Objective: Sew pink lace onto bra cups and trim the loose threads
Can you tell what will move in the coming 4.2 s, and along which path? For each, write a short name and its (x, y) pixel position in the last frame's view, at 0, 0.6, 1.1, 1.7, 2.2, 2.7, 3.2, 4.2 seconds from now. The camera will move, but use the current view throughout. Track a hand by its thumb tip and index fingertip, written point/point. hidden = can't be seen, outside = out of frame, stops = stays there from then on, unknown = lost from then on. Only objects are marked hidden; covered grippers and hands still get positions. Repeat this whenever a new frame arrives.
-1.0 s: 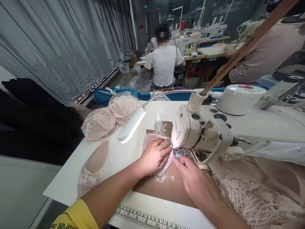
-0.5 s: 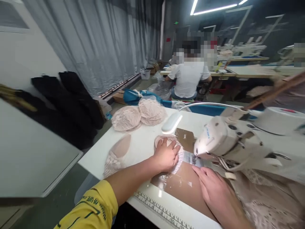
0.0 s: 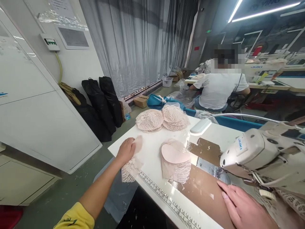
pink lace bra cup: (176, 160) (176, 160) (149, 149) stops
pink lace bra cup: (132, 160) outside (198, 227) (204, 220) outside outside outside outside
left hand: (135, 143)/(135, 143) (195, 200)/(198, 190) (165, 180)/(166, 160) outside outside/(194, 227) (177, 188)/(194, 198) outside outside/(201, 228)
right hand: (225, 193)/(217, 183) (204, 220)/(192, 218) unknown

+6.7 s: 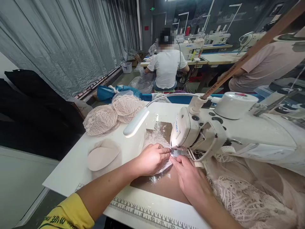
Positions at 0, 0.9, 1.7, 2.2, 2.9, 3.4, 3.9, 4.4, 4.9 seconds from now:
pink lace bra cup: (157, 153) (156, 149) (160, 186) (159, 184) (164, 190) (161, 183) (158, 177) (155, 166) (153, 166)
left hand: (168, 161)/(173, 156) (160, 157)/(166, 148) (165, 171)/(155, 162) (149, 153)/(149, 152) (170, 176)/(172, 159) (167, 171)/(171, 153) (163, 167)/(171, 152) (158, 163)/(167, 154) (162, 166)/(161, 169)
right hand: (183, 168)/(170, 157) (181, 167)/(172, 160) (181, 173)/(171, 170) (181, 173)/(173, 175) (186, 171)/(176, 163) (186, 170)/(176, 163) (184, 170)/(175, 162) (185, 171)/(175, 165) (183, 172)/(175, 167)

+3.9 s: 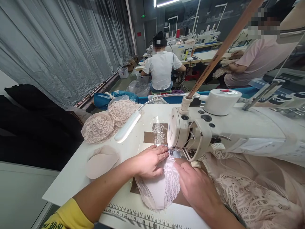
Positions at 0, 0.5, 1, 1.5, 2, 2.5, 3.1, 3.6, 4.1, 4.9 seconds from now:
pink lace bra cup: (158, 180) (154, 170) (152, 169) (152, 168) (152, 166) (152, 168) (152, 167) (152, 156) (151, 148) (157, 176)
left hand: (162, 170)/(169, 154) (156, 166)/(166, 156) (161, 169)/(160, 172) (161, 181)/(167, 181) (165, 183)/(170, 180) (166, 184)/(172, 181) (162, 181)/(170, 171) (162, 166)/(171, 160) (163, 157)/(170, 154) (165, 166)/(167, 160)
right hand: (184, 171)/(174, 164) (184, 172)/(175, 167) (182, 173)/(174, 169) (186, 195)/(172, 186) (188, 197)/(171, 186) (189, 189)/(173, 179) (190, 189)/(176, 187) (185, 173)/(172, 168) (182, 167)/(170, 159) (180, 167)/(171, 161)

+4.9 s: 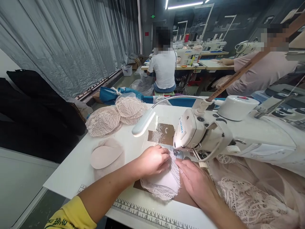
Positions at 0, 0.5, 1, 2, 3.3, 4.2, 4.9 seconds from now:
pink lace bra cup: (161, 174) (160, 173) (159, 169) (159, 166) (158, 152) stops
left hand: (170, 165)/(171, 159) (167, 169)/(174, 159) (166, 165)/(173, 157) (168, 171)/(176, 162) (169, 163)/(175, 156) (170, 174)/(169, 172) (172, 166)/(176, 161)

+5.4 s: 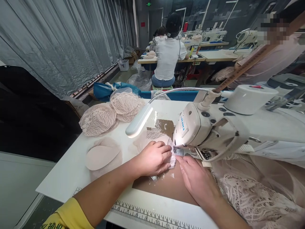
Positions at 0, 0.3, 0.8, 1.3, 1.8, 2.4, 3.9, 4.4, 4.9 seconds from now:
pink lace bra cup: (103, 158) (103, 158) (103, 158) (103, 158) (103, 158) (103, 158) (165, 192) (164, 186) (163, 181)
pink lace bra cup: (156, 150) (156, 149) (156, 148) (156, 148) (155, 142) (145, 136) (145, 133) stops
left hand: (170, 165)/(171, 156) (173, 164)/(171, 162) (172, 167)/(171, 166) (172, 165)/(171, 163) (167, 157)/(172, 152) (157, 142)/(159, 136) (169, 175)/(171, 170) (171, 175)/(175, 160) (172, 172)/(175, 155)
right hand: (185, 164)/(177, 156) (185, 168)/(175, 160) (183, 169)/(175, 163) (185, 172)/(174, 165) (184, 165)/(174, 157) (182, 167)/(175, 160) (179, 174)/(179, 179) (180, 171)/(176, 159) (179, 169)/(177, 159)

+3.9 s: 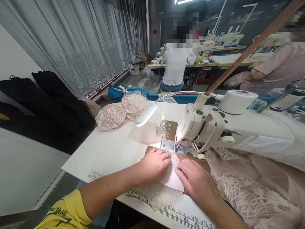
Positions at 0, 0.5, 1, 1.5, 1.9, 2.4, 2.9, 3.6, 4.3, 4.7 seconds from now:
pink lace bra cup: (164, 180) (164, 176) (163, 171) (161, 164) (160, 163) (158, 158) (157, 156) (159, 156) (161, 152) (162, 151)
left hand: (170, 167)/(172, 164) (171, 167)/(176, 155) (172, 166)/(177, 152) (167, 158)/(173, 154) (174, 170)/(174, 161) (169, 160)/(173, 154) (171, 162)/(178, 159) (171, 160)/(178, 155) (170, 157)/(177, 154) (171, 156)/(177, 152)
right hand: (179, 168)/(179, 173) (180, 166)/(178, 155) (180, 164)/(178, 156) (184, 163)/(179, 155) (187, 166)/(177, 160) (185, 164)/(176, 156) (185, 162)/(178, 154) (186, 161)/(177, 154) (185, 161)/(177, 154) (184, 159)/(177, 154)

